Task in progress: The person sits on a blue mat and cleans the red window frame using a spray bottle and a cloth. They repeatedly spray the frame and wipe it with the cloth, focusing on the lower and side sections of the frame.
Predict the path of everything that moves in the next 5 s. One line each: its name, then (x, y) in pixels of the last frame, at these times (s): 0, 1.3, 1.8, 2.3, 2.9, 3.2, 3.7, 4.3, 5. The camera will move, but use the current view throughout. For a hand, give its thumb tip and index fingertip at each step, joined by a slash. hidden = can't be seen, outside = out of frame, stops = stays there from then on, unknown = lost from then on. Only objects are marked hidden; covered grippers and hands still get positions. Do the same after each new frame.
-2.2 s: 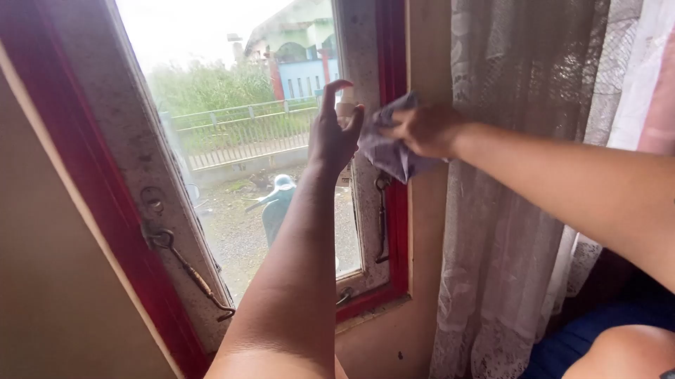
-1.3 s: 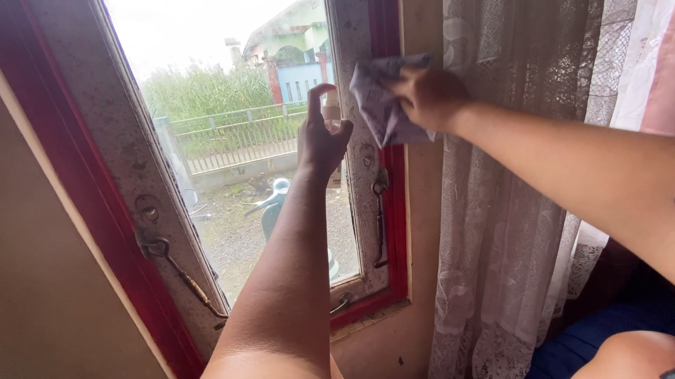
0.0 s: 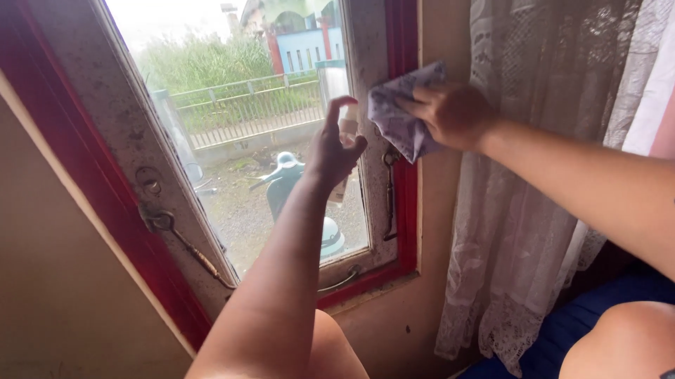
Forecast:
small clear spray bottle: (346, 147) (374, 236) (381, 251) (379, 251) (383, 248) (380, 248) (370, 248) stops
lilac patterned cloth: (403, 111) (407, 255) (410, 229) (412, 225) (409, 221) (408, 223) (407, 213) (401, 225) (402, 223)
left hand: (356, 138)/(353, 102) (387, 226)/(376, 198) (394, 240)/(382, 212) (391, 240)/(380, 212) (393, 237)/(380, 210) (391, 237)/(379, 210) (380, 237)/(368, 212) stops
right hand: (422, 116)/(399, 105) (425, 256)/(401, 253) (422, 232)/(397, 224) (431, 229)/(408, 218) (422, 225)/(399, 214) (424, 226)/(399, 218) (426, 219)/(406, 204) (419, 230)/(395, 218) (416, 227)/(394, 218)

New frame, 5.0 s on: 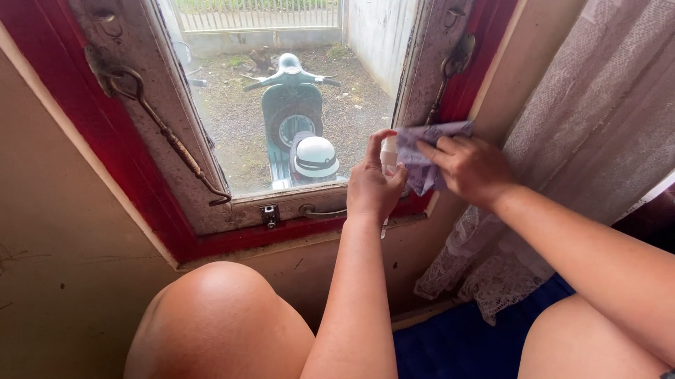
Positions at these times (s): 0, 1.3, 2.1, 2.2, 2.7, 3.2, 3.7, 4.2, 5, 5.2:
small clear spray bottle: (388, 179) (396, 184) (398, 183) (399, 183) (387, 181) (391, 177) (404, 133) (412, 88) (411, 58) (423, 7)
lilac patterned cloth: (427, 155) (436, 132) (431, 145) (431, 145) (430, 144) (433, 137) (459, 90) (472, 43) (472, 35) outside
left hand: (402, 169)/(394, 134) (410, 174)/(402, 139) (412, 173)/(404, 138) (412, 172)/(405, 138) (400, 170)/(393, 135) (405, 166)/(397, 131) (424, 122)/(412, 74) (431, 74)/(429, 21) (436, 45)/outside outside
right hand: (442, 163)/(420, 147) (459, 140)/(433, 119) (454, 150)/(428, 131) (454, 151)/(428, 131) (453, 148)/(427, 130) (451, 147)/(425, 128) (479, 110)/(455, 90) (488, 38)/(458, 23) (494, 38)/(460, 14) outside

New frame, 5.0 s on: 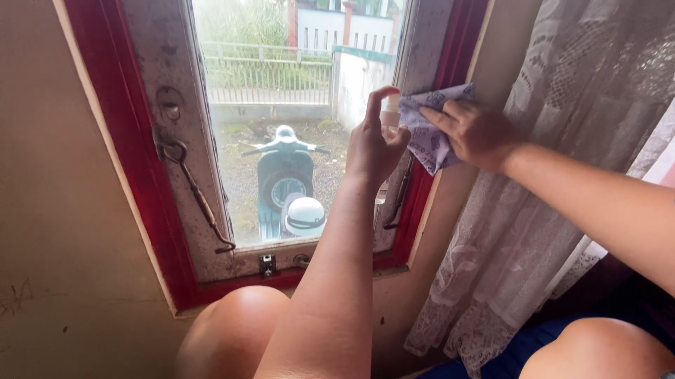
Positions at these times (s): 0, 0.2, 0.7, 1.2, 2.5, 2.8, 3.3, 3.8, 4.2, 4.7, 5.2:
small clear spray bottle: (388, 142) (394, 111) (404, 58) (385, 58) (383, 144) (373, 196) (377, 216) (370, 223) (369, 221) (374, 221) (375, 227)
lilac patterned cloth: (432, 127) (441, 94) (444, 78) (425, 103) (442, 128) (416, 188) (403, 197) stops
left hand: (405, 135)/(398, 95) (413, 104)/(406, 59) (423, 51)/outside (401, 53)/outside (399, 135)/(398, 96) (387, 186)/(380, 153) (389, 208)/(381, 177) (379, 213)/(371, 185) (378, 212)/(368, 183) (383, 212)/(373, 184) (386, 217)/(375, 190)
right hand: (448, 130)/(422, 113) (454, 98)/(432, 88) (451, 75)/(425, 71) (442, 101)/(416, 94) (456, 138)/(443, 114) (437, 198)/(413, 180) (415, 211)/(394, 193) (422, 207)/(403, 186) (421, 212)/(399, 202) (425, 205)/(402, 198) (425, 208)/(398, 197)

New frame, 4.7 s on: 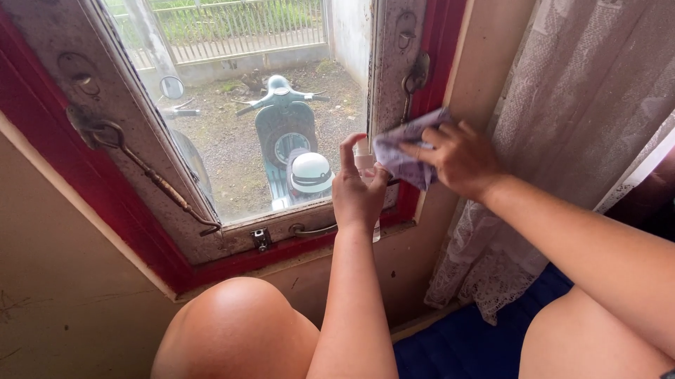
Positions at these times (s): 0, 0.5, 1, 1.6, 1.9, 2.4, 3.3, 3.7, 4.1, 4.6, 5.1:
small clear spray bottle: (368, 182) (371, 188) (370, 186) (379, 189) (379, 191) (375, 199) (376, 200) (375, 196) (374, 197) (370, 195) (368, 198)
lilac patterned cloth: (408, 148) (404, 148) (401, 147) (407, 138) (410, 164) (405, 167) (409, 174) (408, 165) (412, 153) (407, 168) (406, 155)
left hand: (378, 170)/(363, 138) (382, 175)/(367, 145) (380, 172)/(363, 142) (390, 177)/(375, 147) (390, 179)/(375, 149) (385, 186)/(370, 157) (385, 187)/(369, 159) (385, 184)/(369, 155) (384, 184)/(369, 154) (383, 182)/(366, 154) (378, 184)/(362, 153)
right hand: (428, 154)/(401, 148) (430, 157)/(396, 148) (423, 153)/(394, 148) (435, 148)/(402, 141) (427, 168)/(397, 168) (425, 166)/(395, 168) (419, 173)/(401, 177) (426, 165)/(403, 168) (438, 156)/(407, 150) (423, 171)/(400, 172) (435, 158)/(406, 154)

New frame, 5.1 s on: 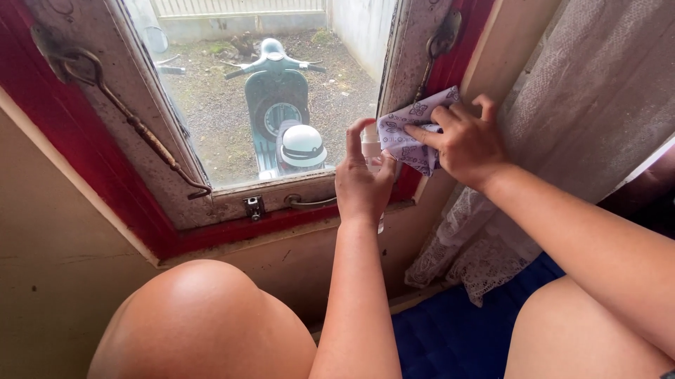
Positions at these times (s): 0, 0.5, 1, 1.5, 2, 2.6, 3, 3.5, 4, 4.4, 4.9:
small clear spray bottle: (374, 171) (372, 176) (380, 175) (382, 172) (381, 174) (370, 176) (330, 175) (262, 197) (251, 180) (235, 173) (233, 182)
lilac patterned cloth: (415, 130) (417, 132) (417, 144) (416, 151) (417, 160) (410, 152) (378, 129) (315, 102) (335, 120) (332, 116) (294, 145)
left hand: (386, 157)/(373, 122) (385, 162)/(372, 128) (392, 163)/(378, 127) (394, 160)/(380, 125) (393, 162)/(379, 129) (380, 163)/(365, 128) (339, 155)/(317, 125) (264, 180)/(243, 150) (263, 160)/(233, 120) (243, 155)/(207, 111) (240, 163)/(204, 127)
right hand: (444, 135)/(414, 129) (443, 136)/(410, 127) (440, 149)/(405, 145) (435, 152)/(404, 154) (427, 159)/(402, 165) (435, 153)/(403, 150) (404, 140)/(374, 129) (319, 110)/(305, 91) (356, 124)/(328, 120) (354, 119)/(327, 118) (306, 149)/(286, 154)

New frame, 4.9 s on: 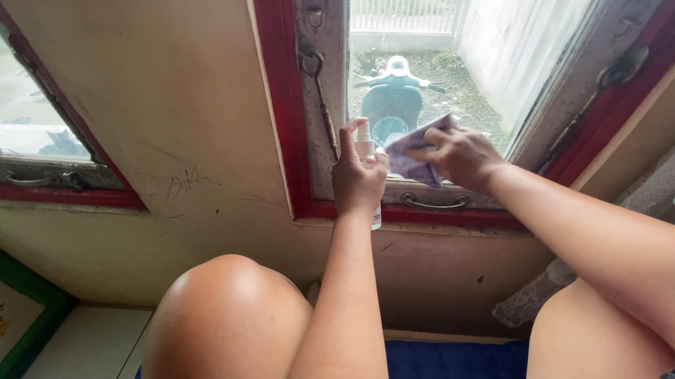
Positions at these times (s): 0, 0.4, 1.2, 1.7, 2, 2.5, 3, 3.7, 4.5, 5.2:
small clear spray bottle: (369, 169) (373, 171) (353, 175) (338, 178) (349, 179) (363, 175) (368, 176) (383, 179) (386, 181) (392, 178)
lilac patterned cloth: (420, 152) (420, 155) (392, 108) (391, 109) (406, 132) (416, 143) (429, 121) (455, 107) (442, 104) (444, 164)
left hand: (379, 155)/(361, 121) (385, 156)/(366, 122) (364, 160)/(343, 125) (349, 162)/(327, 126) (359, 161)/(339, 129) (374, 158)/(355, 123) (381, 163)/(362, 127) (393, 168)/(381, 137) (399, 168)/(383, 132) (404, 166)/(388, 130)
right hand: (430, 157)/(410, 158) (427, 160)/(408, 160) (402, 118)/(385, 106) (394, 116)/(379, 107) (418, 139)/(392, 136) (432, 150)/(409, 147) (446, 131)/(422, 124) (467, 118)/(445, 101) (454, 115)/(431, 102) (462, 166)/(435, 170)

